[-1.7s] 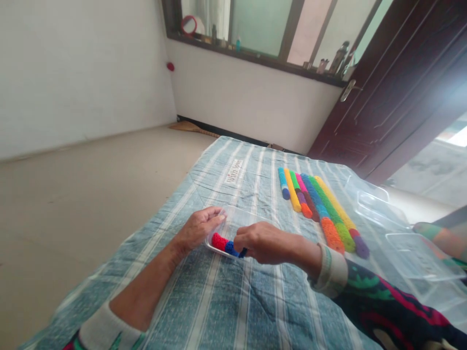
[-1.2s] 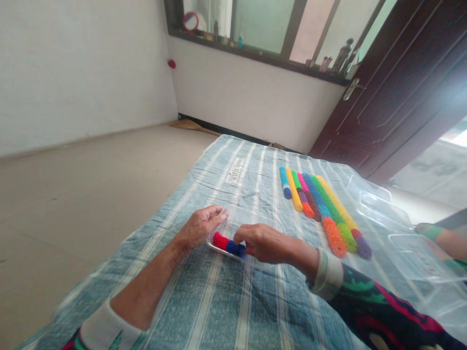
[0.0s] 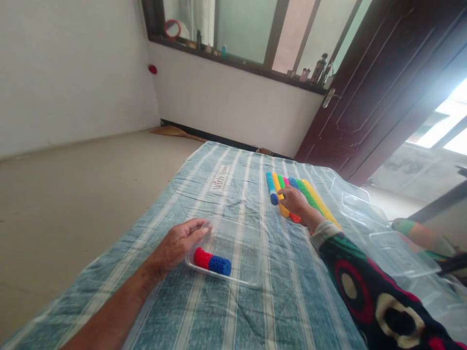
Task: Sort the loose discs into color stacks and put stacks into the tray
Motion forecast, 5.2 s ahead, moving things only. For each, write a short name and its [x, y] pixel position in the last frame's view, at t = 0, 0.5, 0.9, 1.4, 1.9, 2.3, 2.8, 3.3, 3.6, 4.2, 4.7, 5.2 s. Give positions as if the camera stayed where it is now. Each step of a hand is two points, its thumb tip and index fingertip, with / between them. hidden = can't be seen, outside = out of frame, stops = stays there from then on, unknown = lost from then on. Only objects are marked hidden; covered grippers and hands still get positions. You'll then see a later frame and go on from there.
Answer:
dark blue disc: [274, 199] [274, 199] [274, 199] [274, 203] [237, 266] [229, 270] stops
dark blue disc: hidden hidden hidden hidden [273, 199] [273, 199] [273, 199] [273, 199] [273, 199] [273, 197] [274, 197] [265, 205]
right hand: [281, 200]/[277, 195] [277, 204]/[273, 198] [277, 204]/[273, 198] [277, 205]/[273, 206] [244, 261]/[238, 271] [236, 265]/[229, 271] [235, 265]/[220, 260] [232, 268]/[208, 259] [254, 217]/[246, 209] [275, 200]/[272, 195] [276, 199]/[272, 196] [269, 207]/[266, 209]

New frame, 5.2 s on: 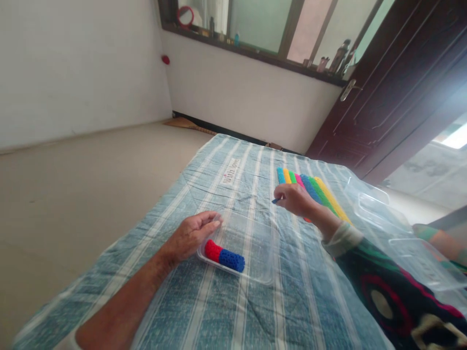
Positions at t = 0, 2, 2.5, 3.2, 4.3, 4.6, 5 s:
dark blue disc: [277, 200] [246, 264] stops
right hand: [279, 203]/[277, 204] [286, 192]/[283, 187] stops

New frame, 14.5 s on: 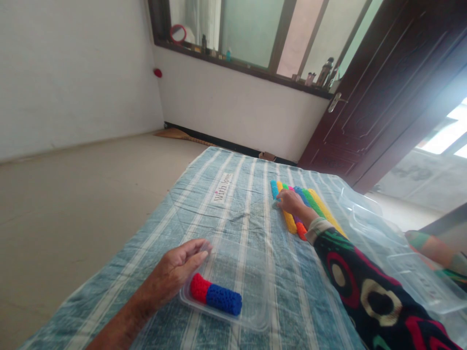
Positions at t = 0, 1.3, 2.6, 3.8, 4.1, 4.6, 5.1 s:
right hand: [278, 205]/[276, 202] [280, 205]/[274, 197] [266, 256]/[263, 257] [270, 258]/[265, 262] stops

